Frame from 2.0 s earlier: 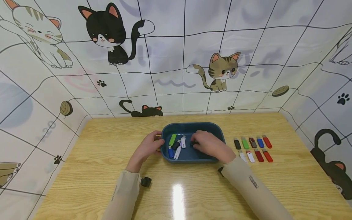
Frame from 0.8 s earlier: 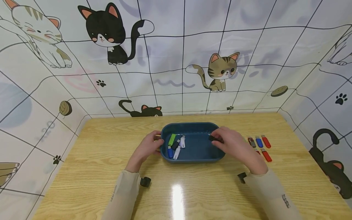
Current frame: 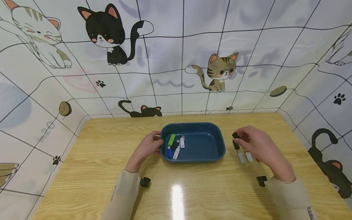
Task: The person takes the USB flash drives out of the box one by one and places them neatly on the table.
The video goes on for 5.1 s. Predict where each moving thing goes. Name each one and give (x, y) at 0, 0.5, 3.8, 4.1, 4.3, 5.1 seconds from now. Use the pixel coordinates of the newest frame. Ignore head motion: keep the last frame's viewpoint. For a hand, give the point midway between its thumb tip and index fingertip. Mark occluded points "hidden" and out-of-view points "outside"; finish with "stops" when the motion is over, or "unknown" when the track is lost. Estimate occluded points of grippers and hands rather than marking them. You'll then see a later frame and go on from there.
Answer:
black USB flash drive: (236, 136) (250, 134) (274, 155) stops
right hand: (238, 138) (251, 136) unknown

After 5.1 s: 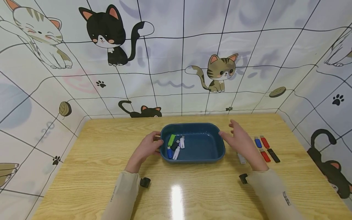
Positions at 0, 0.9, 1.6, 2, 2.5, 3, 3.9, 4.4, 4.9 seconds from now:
white USB flash drive: (182, 143) (182, 143) (182, 143) (182, 143) (182, 143) (183, 142) (185, 140) (184, 138) (180, 135)
left hand: (165, 138) (165, 138) (163, 134) (170, 128) (183, 141) (185, 142) (184, 142) (186, 139) (182, 137)
right hand: (228, 126) (219, 130) stops

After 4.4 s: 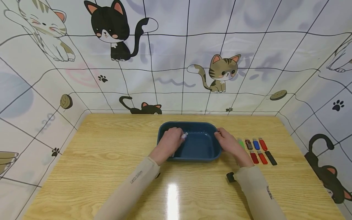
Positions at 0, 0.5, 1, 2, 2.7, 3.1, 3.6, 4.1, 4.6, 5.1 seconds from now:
white USB flash drive: (184, 136) (179, 134) (165, 130) (138, 139) (133, 147) (133, 148) stops
left hand: (186, 138) (181, 136) (168, 133) (140, 141) (134, 149) (135, 150) (135, 146) (148, 133) (168, 135) (177, 142)

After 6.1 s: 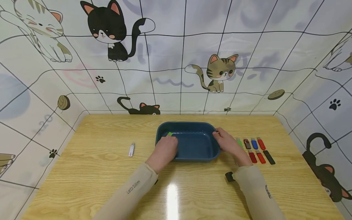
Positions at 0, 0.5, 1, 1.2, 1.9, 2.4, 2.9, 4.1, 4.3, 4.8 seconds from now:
white USB flash drive: hidden hidden (180, 149) (180, 149) (180, 148) (182, 145) (176, 140) (149, 135) (144, 136) (134, 140)
left hand: (177, 148) (176, 147) (179, 150) (180, 151) (180, 149) (181, 148) (178, 142) (152, 137) (146, 137) (136, 141)

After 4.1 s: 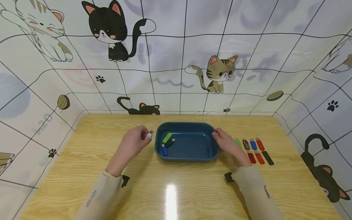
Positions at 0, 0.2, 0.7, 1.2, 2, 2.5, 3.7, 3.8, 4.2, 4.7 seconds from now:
white USB flash drive: (149, 135) (144, 136) (134, 140) (129, 142) (124, 148) stops
left hand: (152, 137) (146, 137) (136, 141) (131, 144) (127, 148) (126, 150) (139, 132) (142, 131) (155, 131) (171, 138)

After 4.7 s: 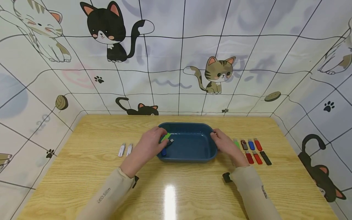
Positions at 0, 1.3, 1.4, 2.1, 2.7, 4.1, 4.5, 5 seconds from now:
blue USB flash drive: (163, 152) hidden hidden (175, 145) (175, 144) (171, 136) (164, 133) (149, 129)
left hand: (170, 139) (174, 150) (174, 148) (177, 145) (175, 145) (173, 137) (167, 135) (152, 131)

